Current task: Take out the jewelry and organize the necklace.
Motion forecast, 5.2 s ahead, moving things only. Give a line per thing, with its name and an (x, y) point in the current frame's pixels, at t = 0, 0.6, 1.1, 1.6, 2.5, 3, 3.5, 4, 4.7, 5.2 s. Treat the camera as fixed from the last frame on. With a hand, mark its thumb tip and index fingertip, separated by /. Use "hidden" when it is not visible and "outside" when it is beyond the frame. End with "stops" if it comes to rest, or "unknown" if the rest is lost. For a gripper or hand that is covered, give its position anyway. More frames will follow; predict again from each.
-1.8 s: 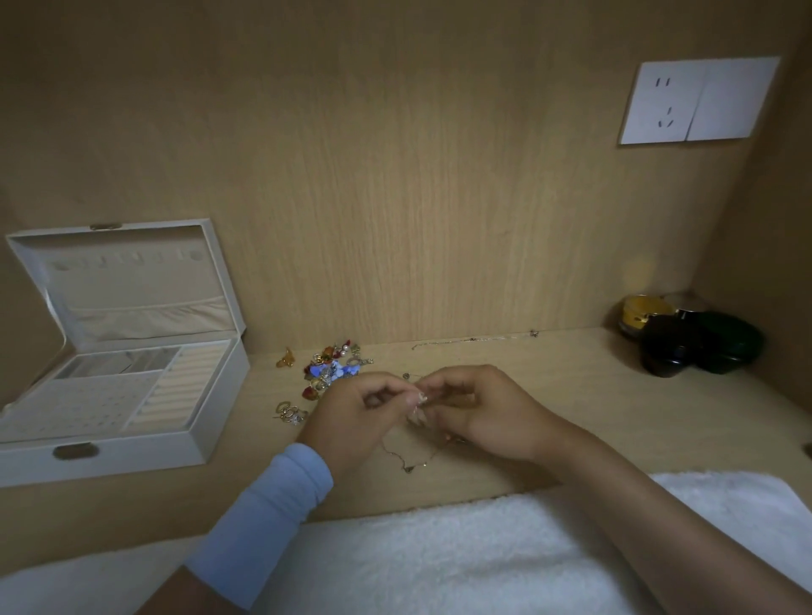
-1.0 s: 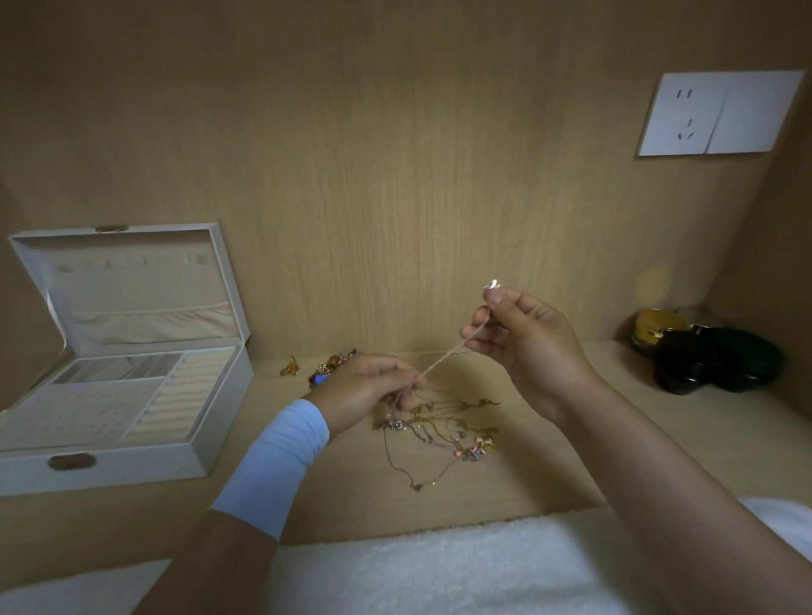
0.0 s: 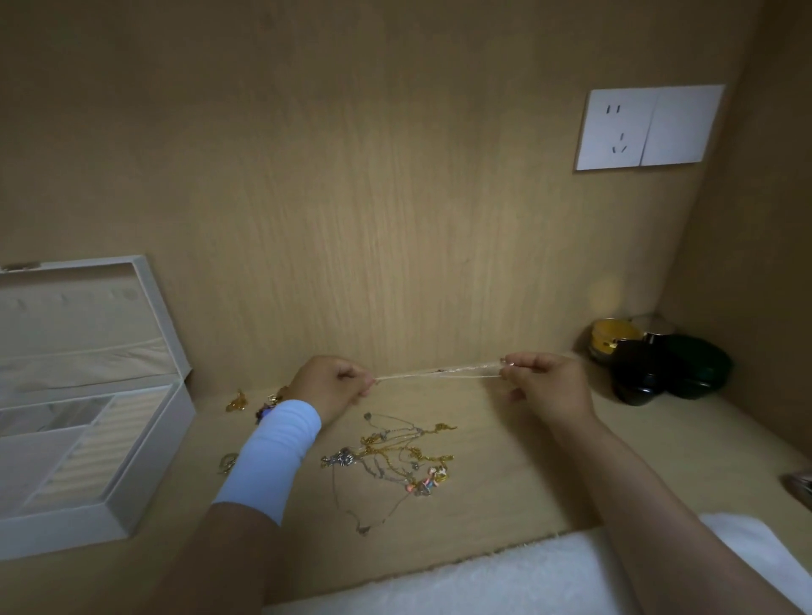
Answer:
thin pale gold necklace: (439, 374) (448, 375) (422, 380) stops
silver necklace with flower pendant: (343, 457) (343, 457) (343, 457) (343, 457) (351, 455) (350, 450) (336, 401) (332, 431) (298, 478) (287, 477)
fine silver necklace with small charms: (363, 525) (363, 525) (363, 525) (363, 525) (363, 525) (363, 525) (363, 525) (371, 523) (383, 520) (383, 513)
left hand: (370, 376)/(373, 390) (388, 379)/(392, 380) (421, 409)/(408, 380) (367, 376)/(381, 364) (344, 445)/(350, 438) (346, 439)/(351, 445) (320, 389)/(333, 396) (321, 431)/(330, 423) (299, 461)/(312, 451) (279, 439)/(293, 429)
right hand: (504, 369)/(505, 362) (514, 363)/(513, 361) (464, 390)/(483, 365) (445, 381)/(431, 365) (366, 444)/(355, 435) (350, 462)/(343, 448) (354, 404)/(351, 413) (366, 404)/(365, 416) (382, 507)/(375, 503) (337, 476)/(339, 469)

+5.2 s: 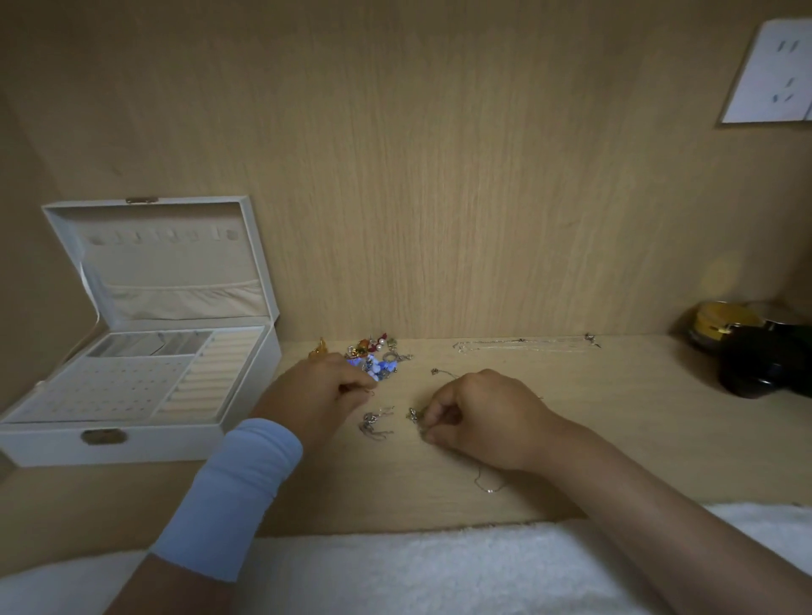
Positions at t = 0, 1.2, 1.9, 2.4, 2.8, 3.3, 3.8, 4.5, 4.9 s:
silver necklace with flower pendant: (373, 425) (439, 364) (457, 360) (474, 358) (467, 348) (473, 349) (459, 332) (464, 304) (447, 306)
left hand: (367, 388)/(379, 380) (441, 349)/(443, 350) (463, 344)/(465, 338) (464, 365)/(465, 361) (458, 346)/(456, 377) (469, 337)/(474, 339) (449, 309)/(456, 312) (396, 284)/(399, 284) (439, 287)/(445, 291)
right hand: (426, 430)/(426, 423) (465, 367)/(458, 372) (470, 363)/(465, 353) (483, 361)/(473, 353) (483, 331)/(476, 332) (483, 346)/(472, 318) (490, 331)/(477, 340) (528, 312)/(524, 325) (488, 327)/(479, 311)

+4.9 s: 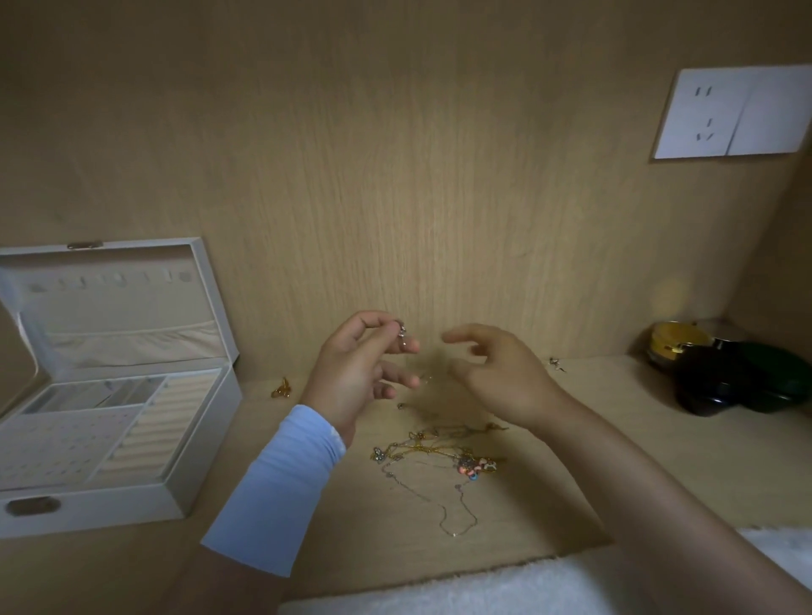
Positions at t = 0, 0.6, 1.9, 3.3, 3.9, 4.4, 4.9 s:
silver necklace with flower pendant: (403, 345) (430, 364) (536, 388) (501, 424) stops
fine silver necklace with small charms: (444, 510) (444, 510) (444, 510) (443, 508) (443, 518) (410, 506) (397, 495)
gold chain with colorful charms: (472, 464) (472, 464) (472, 464) (429, 449) (436, 451) (410, 451) (448, 453)
left hand: (396, 325)/(402, 328) (413, 332)/(419, 339) (438, 382)/(439, 379) (390, 482)/(390, 477) (430, 495)/(429, 495) (366, 467)/(372, 460) (391, 448)/(391, 462)
right hand: (449, 361)/(440, 344) (417, 362)/(397, 358) (571, 381)/(560, 367) (447, 459)/(435, 453) (468, 473)/(454, 466) (434, 469)/(424, 458) (397, 474)/(391, 457)

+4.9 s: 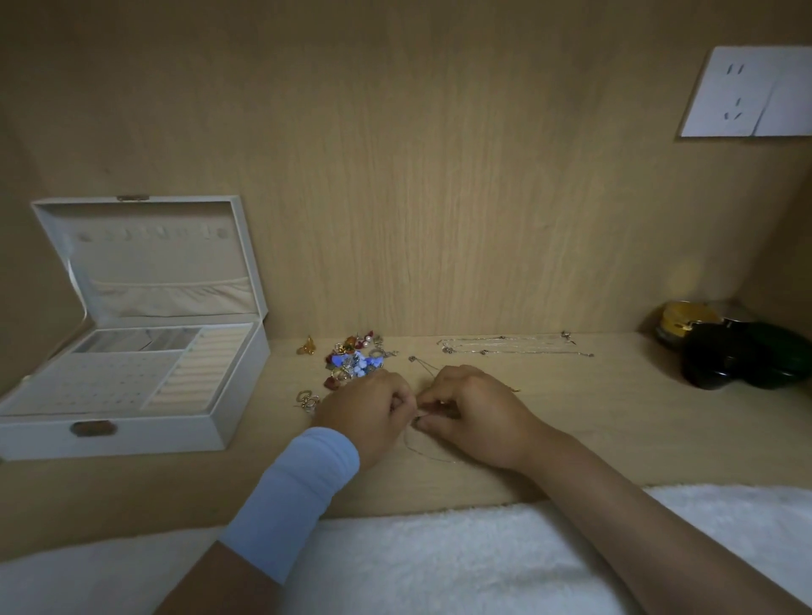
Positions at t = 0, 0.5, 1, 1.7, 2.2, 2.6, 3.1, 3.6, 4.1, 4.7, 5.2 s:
fine silver necklace with small charms: (416, 441) (411, 346) (406, 379) (433, 356) (494, 330) (518, 358) (536, 359) stops
gold chain with colorful charms: (463, 408) (497, 412) (497, 412) (497, 412) (497, 412) (497, 412) (497, 412) (497, 412) (461, 403) (457, 423) (457, 423)
left hand: (412, 399)/(412, 411) (358, 314)/(363, 322) (330, 343)/(341, 329) (423, 341)/(434, 319) (442, 335)/(442, 349) (456, 350)/(462, 359) (476, 361)/(475, 345) (489, 381)/(471, 350) (417, 400)/(430, 401) (416, 356)/(428, 355) (408, 352)/(407, 358)
right hand: (416, 422)/(411, 408) (460, 365)/(457, 383) (478, 381)/(459, 383) (436, 353)/(435, 364) (543, 322)/(538, 326) (581, 356)/(569, 359) (578, 367)/(572, 345) (554, 383)/(570, 348) (479, 392)/(465, 387) (462, 373)/(442, 374) (448, 374)/(440, 372)

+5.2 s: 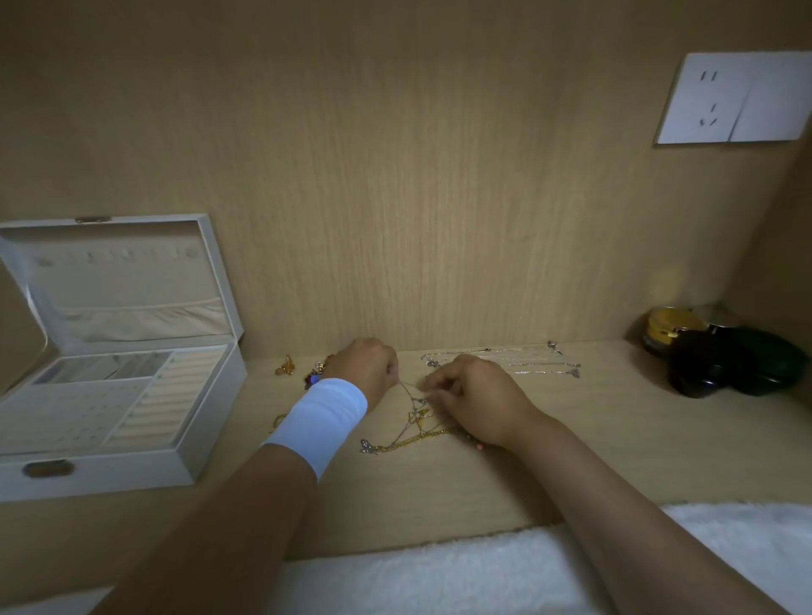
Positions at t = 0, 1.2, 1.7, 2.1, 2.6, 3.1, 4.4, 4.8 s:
silver necklace with round pendant: (410, 394) (372, 408) (367, 481) (418, 477) (414, 480) (393, 503) stops
thin gold pendant necklace: (420, 417) (420, 417) (428, 436) (433, 450) (434, 445) (430, 450) (421, 443) (411, 421)
left hand: (390, 370)/(389, 375) (273, 392)/(294, 411) (284, 488)/(283, 502) (386, 462)/(399, 461) (408, 517)/(422, 473) (383, 435)/(405, 431) (406, 443)/(403, 430) (395, 417)/(390, 416)
right hand: (431, 392)/(423, 390) (423, 397)/(434, 424) (422, 455)/(403, 450) (443, 452)/(431, 447) (449, 435)/(443, 435) (450, 450)/(438, 436) (426, 425)/(423, 430) (419, 406)/(404, 412)

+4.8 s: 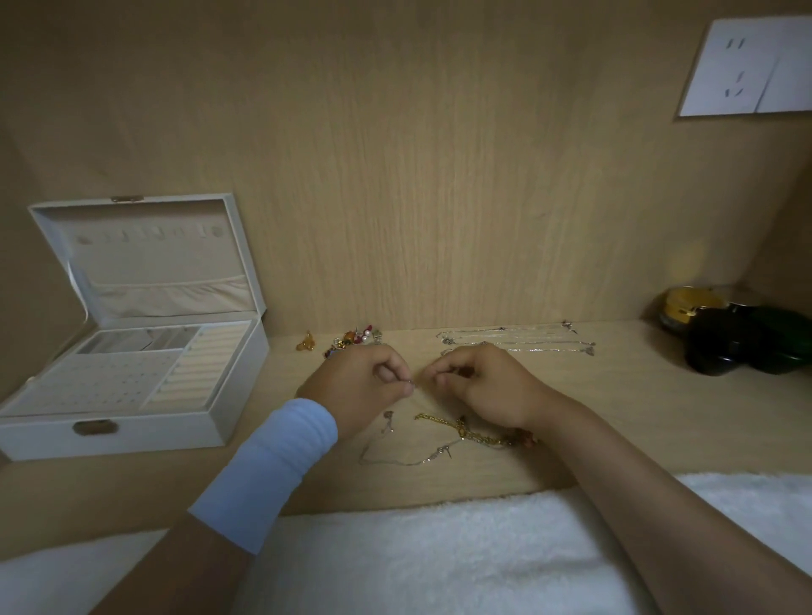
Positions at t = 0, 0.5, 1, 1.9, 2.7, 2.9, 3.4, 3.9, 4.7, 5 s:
thin gold pendant necklace: (428, 391) (449, 373) (458, 386) (430, 361) (435, 348) (432, 352) (398, 364) (403, 376) (421, 386) (416, 381)
left hand: (412, 387)/(408, 385) (409, 335)/(407, 335) (453, 422)/(440, 415) (429, 416)/(430, 425) (430, 354)/(431, 309) (411, 346)/(427, 358) (353, 313)/(339, 340) (349, 326)/(342, 347) (417, 393)/(393, 384) (405, 384)/(387, 385)
right hand: (435, 378)/(421, 383) (445, 373)/(443, 377) (450, 361)/(448, 369) (442, 324)/(438, 332) (435, 316)/(427, 322) (427, 324)/(422, 332) (425, 394)/(421, 389) (436, 384)/(419, 365) (429, 378)/(427, 387) (430, 374)/(427, 382)

